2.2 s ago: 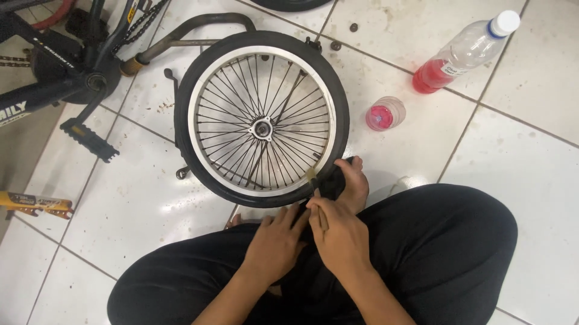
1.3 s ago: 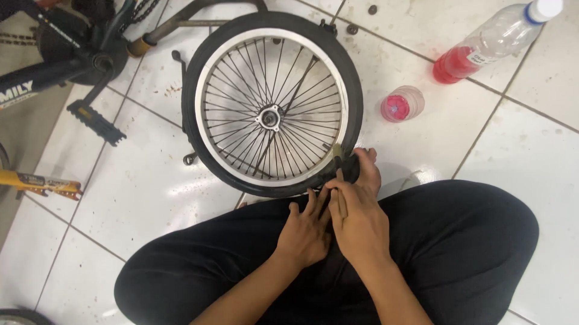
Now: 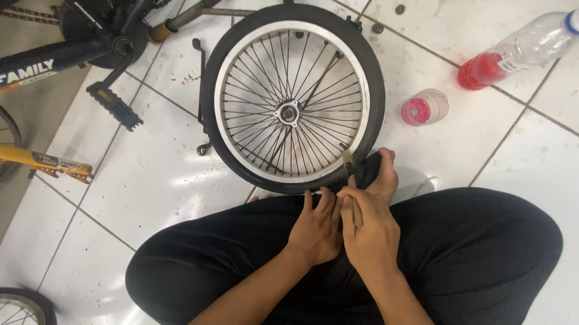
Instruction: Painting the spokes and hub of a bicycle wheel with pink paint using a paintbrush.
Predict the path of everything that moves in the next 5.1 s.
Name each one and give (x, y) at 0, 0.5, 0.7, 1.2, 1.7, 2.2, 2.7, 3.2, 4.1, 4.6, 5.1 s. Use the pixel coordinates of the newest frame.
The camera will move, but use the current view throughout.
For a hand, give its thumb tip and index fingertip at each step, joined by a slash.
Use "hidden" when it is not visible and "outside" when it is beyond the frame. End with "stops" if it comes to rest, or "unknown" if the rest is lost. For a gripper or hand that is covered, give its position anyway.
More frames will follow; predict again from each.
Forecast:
wooden-handled paintbrush: (352, 182) (350, 183) (328, 194) (340, 190) (348, 183) (343, 185) (329, 196) (339, 188) (375, 134) (369, 149) (353, 172)
left hand: (347, 232)/(348, 197) (347, 232)/(351, 196) (350, 238)/(350, 197) (345, 237)/(341, 203) (346, 237)/(340, 202) (345, 237)/(337, 205) (348, 239)/(341, 203) (353, 231)/(348, 193) stops
right hand: (345, 202)/(340, 194) (344, 204)/(339, 197) (330, 211)/(325, 207) (338, 202)/(330, 202) (343, 201)/(336, 199) (339, 202)/(333, 201) (328, 209)/(324, 204) (334, 205)/(334, 187) (369, 159)/(370, 135) (364, 169)/(363, 152) (353, 190)/(347, 175)

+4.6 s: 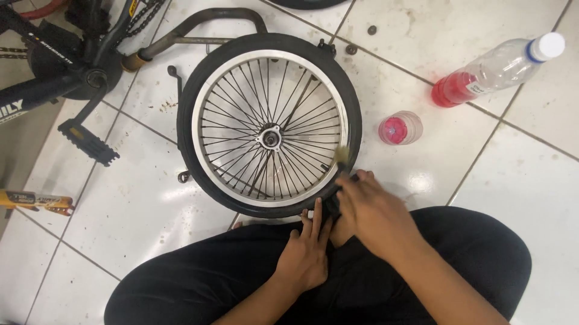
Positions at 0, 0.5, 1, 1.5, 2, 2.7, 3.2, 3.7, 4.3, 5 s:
wooden-handled paintbrush: (345, 176) (330, 199) (319, 213) (301, 224) (292, 225) (273, 219) (276, 223) (247, 209) (212, 187) (209, 195)
left hand: (325, 248)/(331, 214) (327, 250)/(330, 214) (323, 255)/(327, 222) (290, 269)/(276, 234) (277, 275)/(255, 244) (283, 275)/(253, 245) (279, 269)/(250, 243) (257, 263)/(256, 242) (275, 281)/(262, 245) (274, 278)/(252, 252)
right hand: (340, 196)/(339, 178) (331, 218)/(325, 201) (323, 222)/(318, 209) (301, 234)/(292, 225) (295, 237)/(286, 229) (280, 238)/(274, 228) (278, 236)/(274, 229) (246, 224)/(243, 216) (222, 205)/(214, 201) (210, 201)/(211, 201)

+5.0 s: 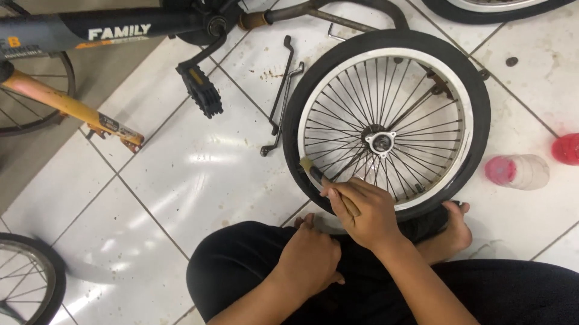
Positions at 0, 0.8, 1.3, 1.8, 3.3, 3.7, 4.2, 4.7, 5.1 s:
wooden-handled paintbrush: (327, 184) (335, 185) (334, 194) (348, 201) (343, 211) (349, 209) (356, 206) (359, 205) (354, 207)
left hand: (343, 285)/(323, 251) (345, 280)/(332, 243) (344, 276)/(324, 246) (366, 287)/(354, 251) (385, 302)/(363, 249) (366, 295)/(351, 253) (284, 172)/(271, 162) (293, 134)/(286, 141) (298, 130)/(289, 137)
right hand: (331, 191)/(324, 190) (340, 199)/(329, 192) (341, 204)/(331, 201) (356, 207)/(344, 204) (350, 213)/(336, 208) (358, 211)/(344, 211) (366, 203)/(349, 206) (372, 201)/(355, 207) (367, 203)/(351, 206)

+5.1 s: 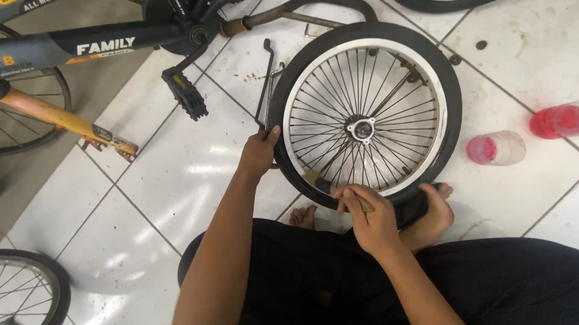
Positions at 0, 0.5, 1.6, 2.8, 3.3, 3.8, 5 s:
wooden-handled paintbrush: (337, 191) (337, 190) (361, 219) (431, 205) (465, 170) (451, 177) (440, 201)
left hand: (280, 124)/(274, 133) (280, 126)/(273, 136) (283, 127)/(273, 133) (282, 129)/(272, 124) (286, 122)/(271, 116) stops
right hand: (347, 187)/(333, 192) (345, 189)/(333, 195) (365, 224)/(359, 223) (416, 228)/(415, 223) (452, 194)/(444, 185) (450, 200)/(436, 185) (438, 213)/(427, 207)

